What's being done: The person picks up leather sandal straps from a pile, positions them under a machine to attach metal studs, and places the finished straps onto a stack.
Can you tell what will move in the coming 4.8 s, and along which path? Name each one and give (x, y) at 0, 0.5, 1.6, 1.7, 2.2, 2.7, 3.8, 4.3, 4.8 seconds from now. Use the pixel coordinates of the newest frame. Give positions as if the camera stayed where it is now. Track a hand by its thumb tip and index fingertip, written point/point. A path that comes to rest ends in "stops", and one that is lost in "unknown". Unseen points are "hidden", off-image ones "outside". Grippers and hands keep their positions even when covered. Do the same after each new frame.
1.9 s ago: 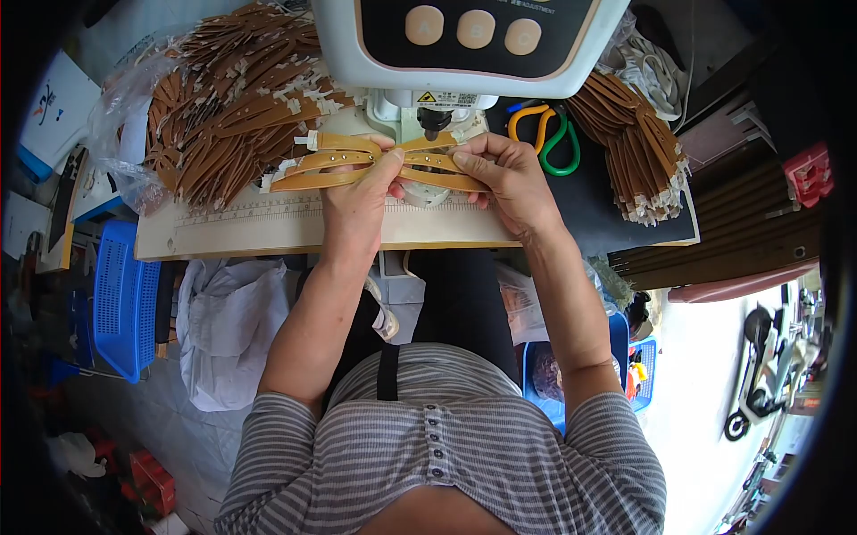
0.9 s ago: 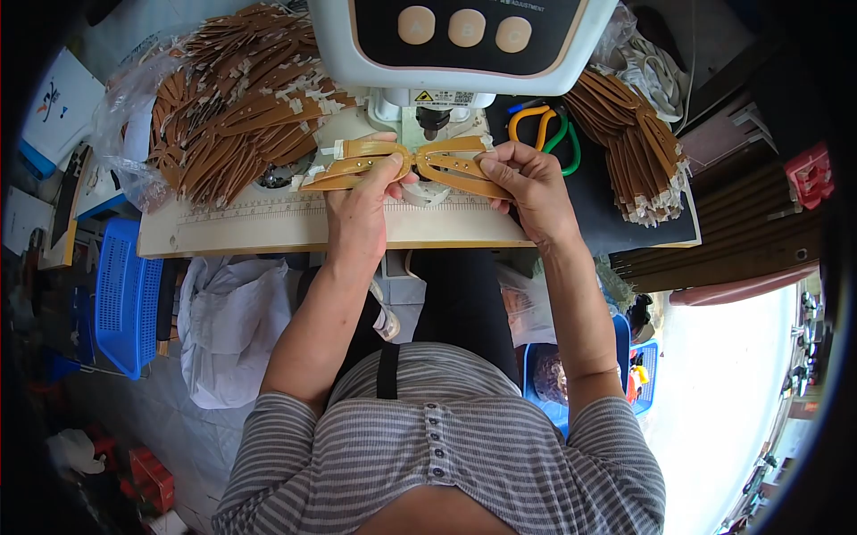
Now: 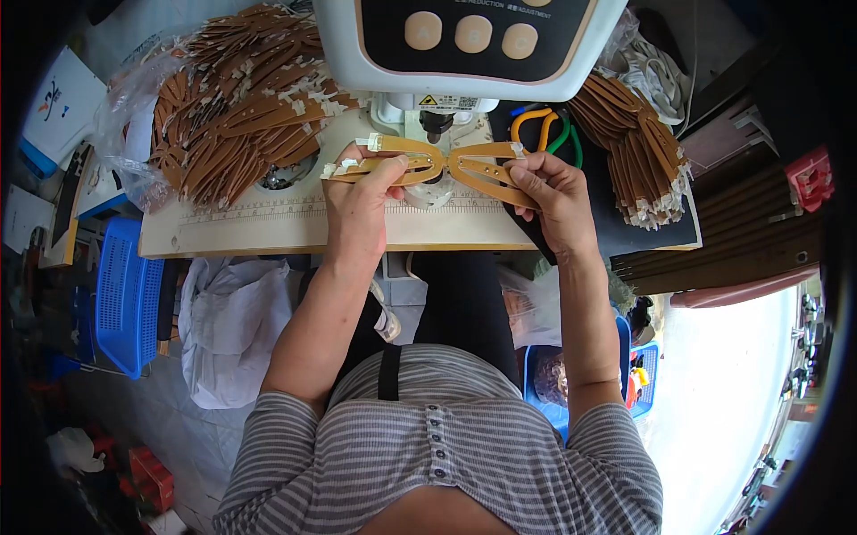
tan leather sandal strap: (446, 162) (446, 163) (473, 165) (473, 166) (480, 163) (483, 167) (669, 111) (653, 128) hidden
tan leather sandal strap: (225, 130) (225, 130) (225, 130) (225, 130) (225, 130) (225, 130) hidden (212, 139) (196, 164)
left hand: (401, 159)/(392, 150) (401, 159)/(391, 154) (412, 161)/(410, 156) (411, 161)/(409, 157) (408, 162)/(410, 155) (411, 161)/(412, 156) (275, 134)/(270, 117) (233, 141)/(228, 112) (199, 170)/(203, 140)
right hand: (515, 169)/(510, 172) (512, 173)/(508, 176) (537, 179)/(532, 180) (537, 179)/(531, 181) (546, 176)/(541, 178) (545, 181)/(540, 183) (699, 148)/(692, 147) (675, 164)/(677, 166) (449, 236)/(451, 226)

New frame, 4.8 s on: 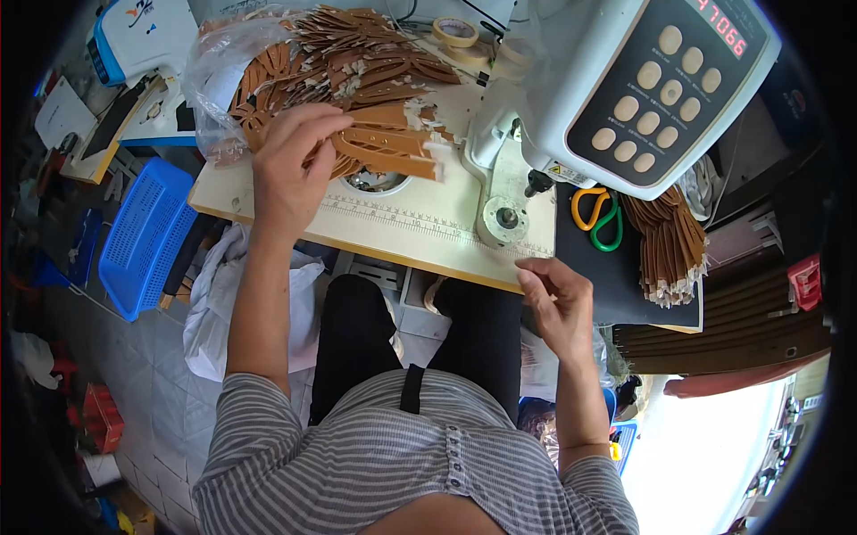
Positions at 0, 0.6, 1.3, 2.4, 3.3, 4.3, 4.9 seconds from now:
tan leather sandal strap: (343, 139) (451, 230) (477, 201) (477, 202) (497, 201) (523, 208) (532, 215)
left hand: (321, 144)/(341, 120) (458, 257)/(463, 231) (484, 199)/(482, 187) (486, 201)/(484, 188) (484, 192)/(486, 177) (488, 193)/(491, 181) (496, 204)/(493, 183)
right hand: (522, 274)/(522, 268) (515, 240)/(505, 239) (528, 207)/(522, 210) (531, 205)/(525, 213) (549, 212)/(541, 218) (569, 222)/(562, 226) (577, 231)/(569, 236)

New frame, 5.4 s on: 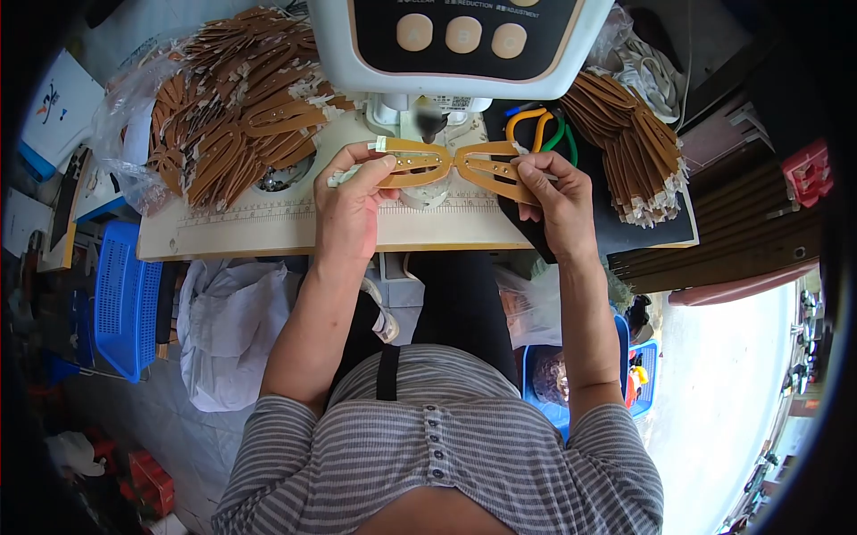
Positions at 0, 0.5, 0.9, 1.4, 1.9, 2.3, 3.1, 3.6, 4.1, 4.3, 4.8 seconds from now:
tan leather sandal strap: (453, 162) (467, 162) (467, 163) (475, 162) (476, 164) (476, 165) (486, 230) (669, 114) hidden hidden hidden
tan leather sandal strap: (242, 126) (242, 126) (242, 126) (242, 126) (242, 126) (242, 126) (242, 126) (235, 131) (229, 135) (215, 141) (305, 213)
left hand: (386, 157)/(387, 148) (405, 161)/(403, 159) (404, 162)/(402, 159) (414, 162)/(413, 157) (411, 159)/(414, 157) (410, 159)/(413, 156) (401, 211)/(405, 215) (296, 153)/(294, 136) (243, 148)/(231, 123) (218, 151)/(207, 131) (306, 224)/(305, 193)
right hand: (523, 164)/(515, 168) (534, 168)/(526, 171) (532, 171)/(525, 174) (545, 170)/(536, 171) (543, 171)/(534, 174) (540, 174)/(532, 174) (567, 242)/(566, 222) (691, 138)/(693, 142) (607, 165)/(610, 169) (490, 210)/(497, 209) (382, 213)/(387, 207)

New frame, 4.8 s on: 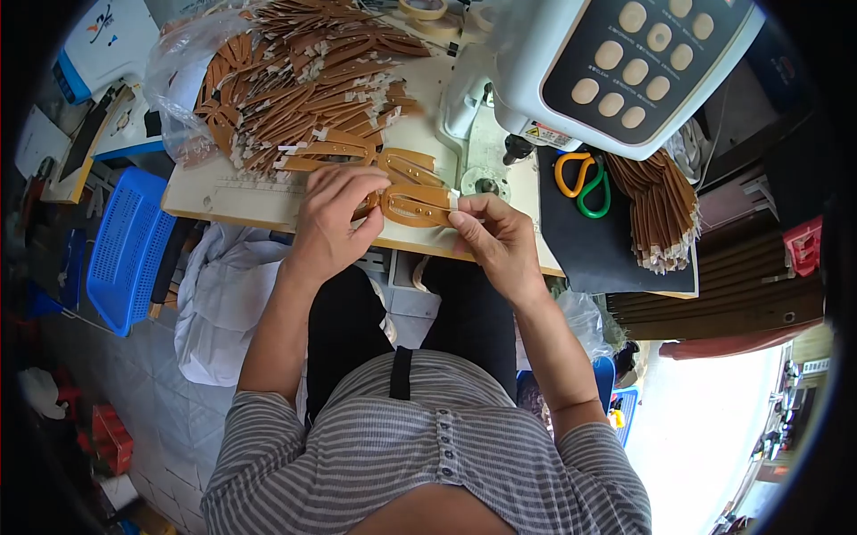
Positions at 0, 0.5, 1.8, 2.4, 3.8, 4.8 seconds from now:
tan leather sandal strap: (379, 201) (411, 260) (526, 241) (443, 175) (459, 172) (460, 173)
tan leather sandal strap: (376, 158) (375, 163) (291, 103) hidden hidden hidden
left hand: (373, 212)/(382, 181) (392, 189)/(387, 162) (298, 91)/(289, 86) (463, 181)/(463, 158) (478, 176)/(476, 159) (475, 176)/(467, 163)
right hand: (454, 217)/(455, 213) (501, 275)/(498, 269) (602, 254)/(592, 251) (517, 184)/(511, 188) (525, 180)/(520, 183) (525, 179)/(521, 182)

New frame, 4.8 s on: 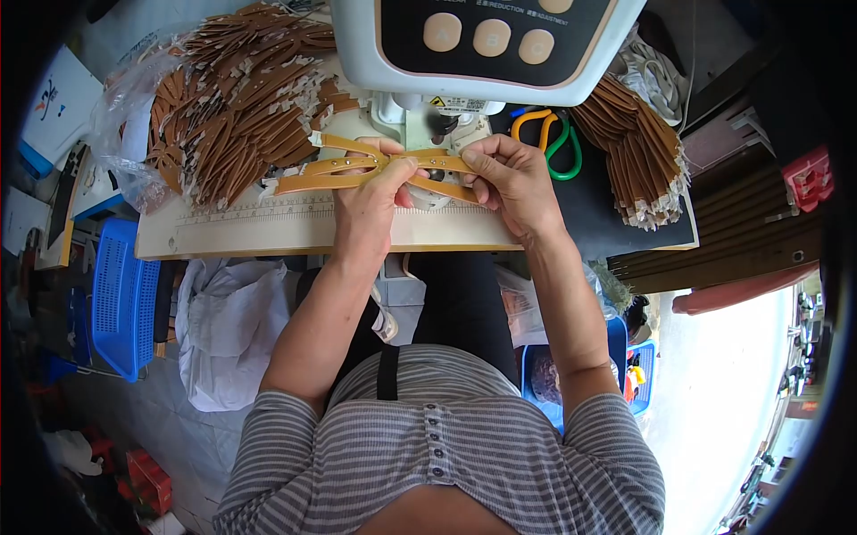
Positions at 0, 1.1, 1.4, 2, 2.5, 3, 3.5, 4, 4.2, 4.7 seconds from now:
tan leather sandal strap: (390, 163) (418, 163) (425, 162) (447, 163) (464, 164) (472, 164) (473, 165) (483, 166) stops
left hand: (409, 163)/(398, 150) (405, 164)/(404, 146) (395, 157)/(394, 147) (405, 159)/(402, 156) (401, 160)/(407, 156) (413, 164)/(416, 160) stops
right hand: (467, 154)/(466, 157) (495, 163)/(493, 166) (502, 167)/(499, 170) (521, 172)/(517, 174) (542, 170)/(537, 171) (548, 171)/(543, 172) (546, 174)/(540, 177) (554, 176)/(549, 178) (557, 173)/(551, 176) (551, 187)/(549, 181)

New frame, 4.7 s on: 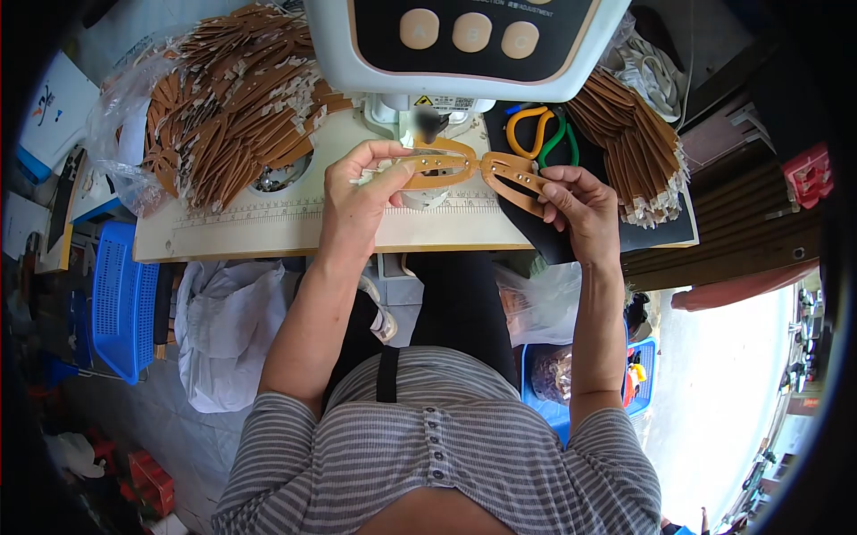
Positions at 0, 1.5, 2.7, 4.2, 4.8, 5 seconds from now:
tan leather sandal strap: (479, 165) (654, 119) hidden hidden hidden hidden
tan leather sandal strap: hidden (216, 140) (355, 192) (380, 160) stops
left hand: (408, 168)/(411, 157) (228, 133)/(218, 118) (340, 229)/(332, 215) (380, 159)/(378, 152) stops
right hand: (547, 185)/(544, 179) (681, 137)/(688, 142) (434, 185)/(425, 191) (452, 149)/(442, 158) (456, 152)/(447, 165) (454, 155)/(446, 165)

